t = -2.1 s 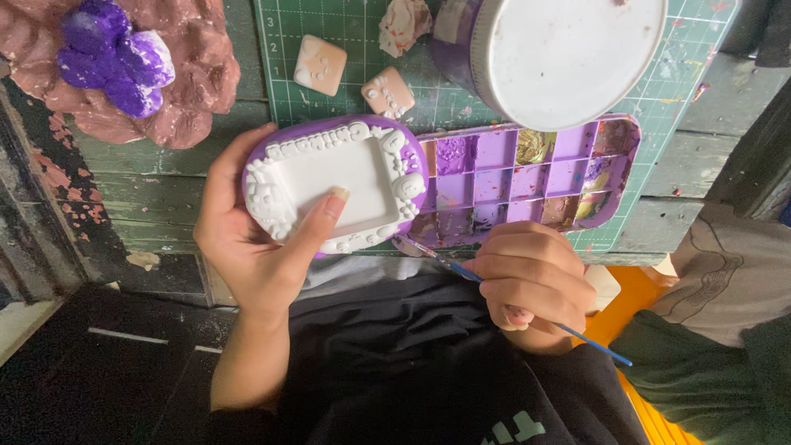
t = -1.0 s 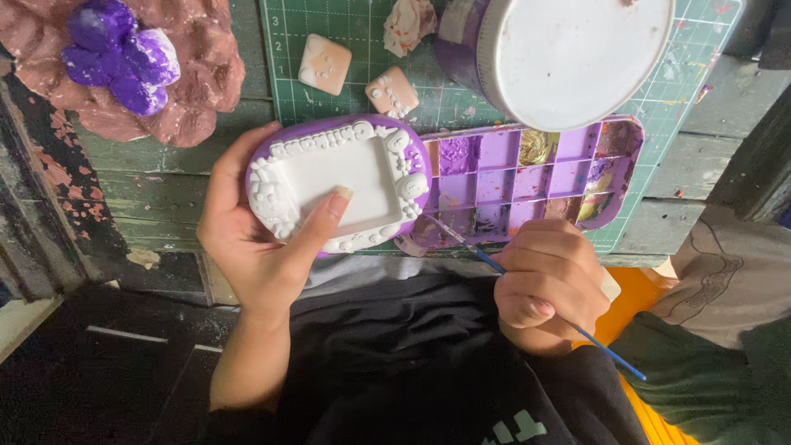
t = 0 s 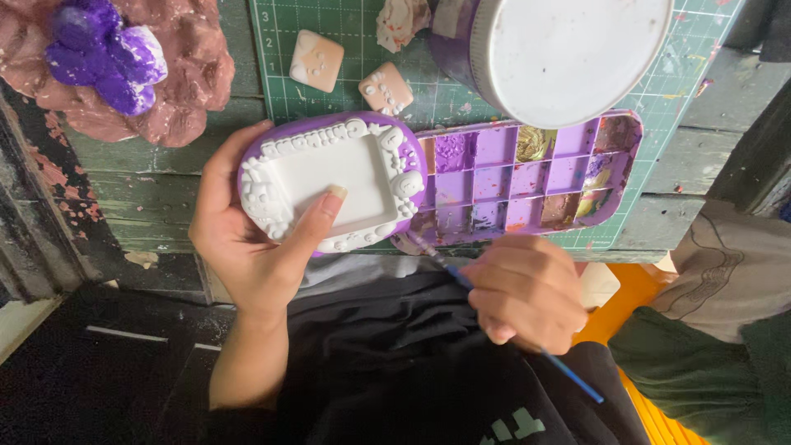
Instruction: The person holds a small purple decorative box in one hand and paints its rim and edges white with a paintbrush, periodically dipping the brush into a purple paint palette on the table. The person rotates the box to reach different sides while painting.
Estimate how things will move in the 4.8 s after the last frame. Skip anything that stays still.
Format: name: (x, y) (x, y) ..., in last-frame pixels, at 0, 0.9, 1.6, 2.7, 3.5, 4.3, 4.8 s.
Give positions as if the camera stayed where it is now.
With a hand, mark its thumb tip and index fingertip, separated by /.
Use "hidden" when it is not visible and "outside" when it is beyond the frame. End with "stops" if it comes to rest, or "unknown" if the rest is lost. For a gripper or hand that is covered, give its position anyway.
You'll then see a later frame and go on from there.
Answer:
thin blue paintbrush: (504, 315) (491, 320) (546, 280) (555, 276) (541, 265) (543, 272) (535, 272)
right hand: (490, 314)/(476, 282) (478, 327)/(470, 291) (557, 302)/(533, 259) (576, 291)/(545, 259) (549, 272)/(522, 248) (551, 278)/(522, 256) (541, 271)/(508, 259)

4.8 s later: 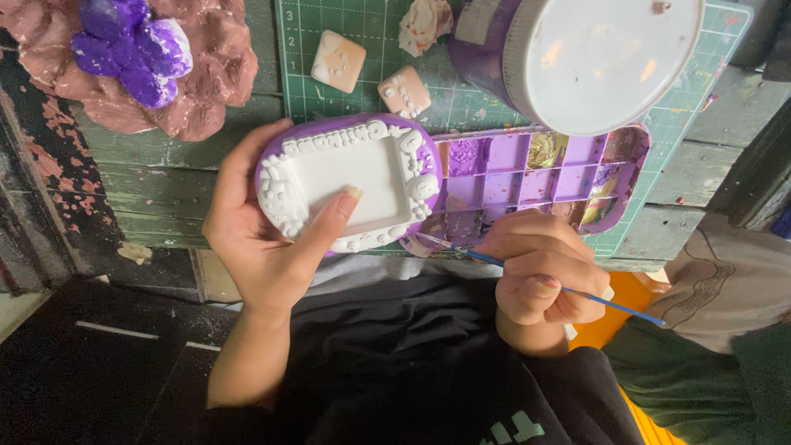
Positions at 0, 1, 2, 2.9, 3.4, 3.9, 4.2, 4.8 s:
right hand: (547, 277)/(511, 265) (534, 290)/(508, 271) (538, 287)/(501, 270) (539, 291)/(505, 273) (548, 281)/(511, 267) (542, 277)/(505, 265) (529, 280)/(502, 271) (551, 294)/(513, 274)

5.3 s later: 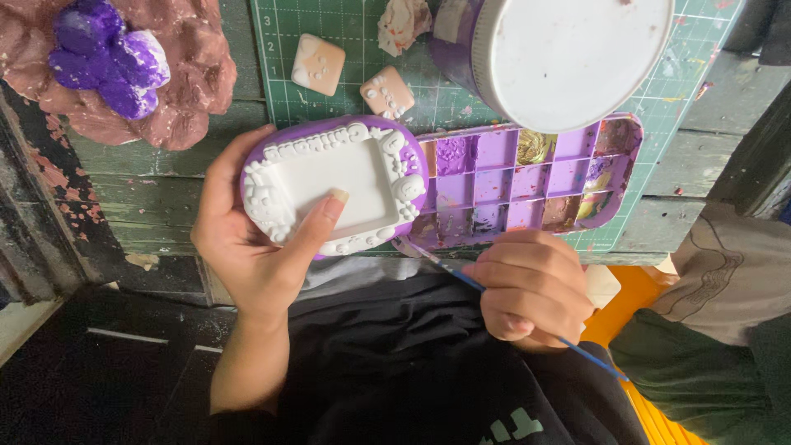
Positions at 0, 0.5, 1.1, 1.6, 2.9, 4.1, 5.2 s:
purple and white decorative box: (334, 185) (340, 184) (340, 185) (342, 183) (353, 188) stops
thin blue paintbrush: (515, 309) (506, 310) (581, 259) (561, 226) (543, 303) (533, 298) (538, 289)
right hand: (515, 300)/(490, 282) (503, 303)/(482, 285) (594, 265)/(554, 243) (556, 214)/(539, 197) (557, 330)/(518, 286) (538, 319)/(502, 275) (543, 311)/(518, 268)

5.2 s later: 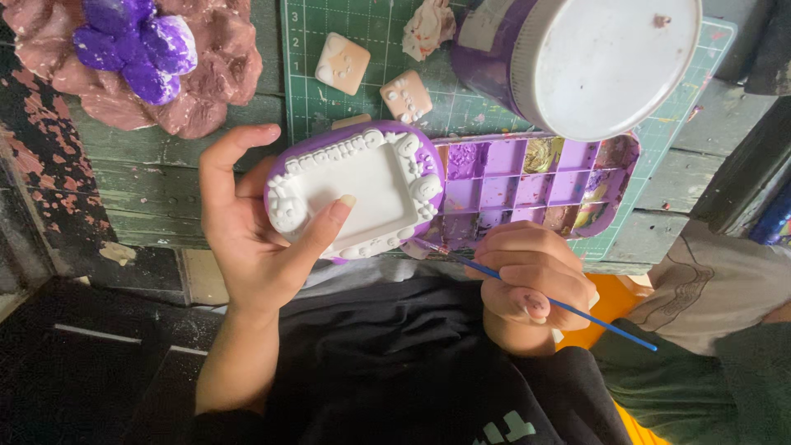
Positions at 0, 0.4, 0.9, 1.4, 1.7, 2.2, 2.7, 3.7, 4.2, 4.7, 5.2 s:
purple and white decorative box: (355, 190) (355, 190) (353, 190) (353, 191) (355, 191) (357, 190) (361, 184) (367, 165) (363, 176) stops
thin blue paintbrush: (534, 294) (547, 293) (546, 292) (536, 296) (529, 300) (521, 304) (530, 288) (522, 254) (520, 264) (519, 270) (514, 274)
left hand: (341, 205)/(268, 139) (340, 204)/(268, 142) (341, 203)/(267, 138) (341, 205)/(267, 141) (343, 205)/(267, 142) (343, 203)/(270, 139) (350, 194)/(280, 129) (336, 162)/(279, 104) (334, 170)/(271, 113) stops
right hand: (540, 315)/(513, 274) (565, 314)/(536, 274) (562, 311)/(527, 274) (542, 314)/(514, 278) (533, 312)/(506, 280) (516, 314)/(493, 280) (535, 292)/(504, 268) (527, 257)/(511, 234) (521, 266)/(499, 241) (534, 282)/(500, 258) (525, 281)/(495, 258)

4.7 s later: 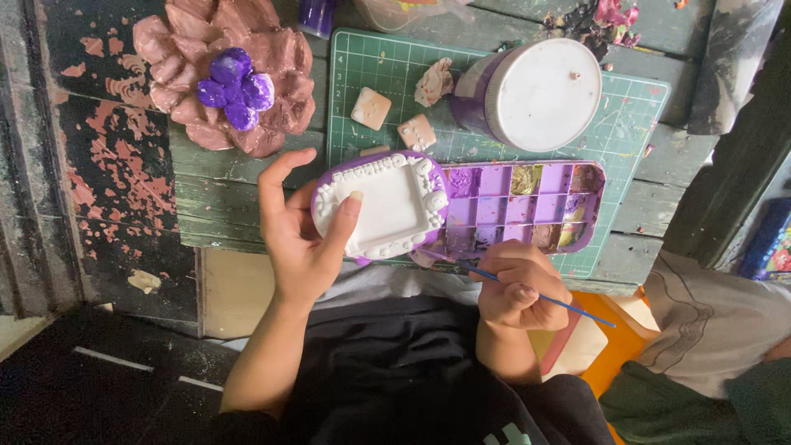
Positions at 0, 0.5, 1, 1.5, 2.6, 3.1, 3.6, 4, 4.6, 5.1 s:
thin blue paintbrush: (515, 287) (511, 290) (517, 288) (505, 292) (518, 288) (512, 287) (517, 295) (530, 269) (534, 273) (533, 283)
right hand: (527, 294)/(499, 280) (519, 293)/(495, 279) (524, 297)/(499, 281) (507, 295)/(491, 278) (531, 301)/(517, 279) (516, 293)/(501, 276) (535, 304)/(507, 283) (547, 276)/(531, 259) (552, 281)/(533, 263) (544, 292)/(531, 273)

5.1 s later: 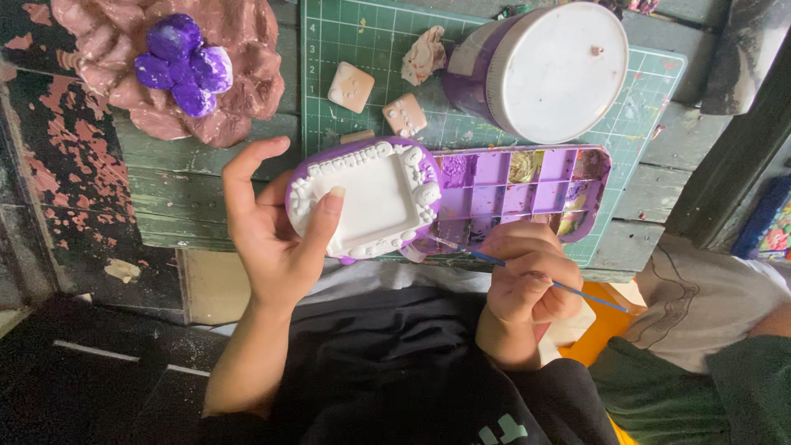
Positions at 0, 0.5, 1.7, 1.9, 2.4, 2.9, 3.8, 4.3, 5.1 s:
right hand: (541, 284)/(526, 262) (536, 277)/(518, 258) (533, 283)/(515, 265) (532, 282)/(507, 270) (542, 282)/(526, 265) (544, 282)/(529, 264) (539, 279)/(519, 265) (529, 278)/(501, 272) (540, 281)/(514, 271)

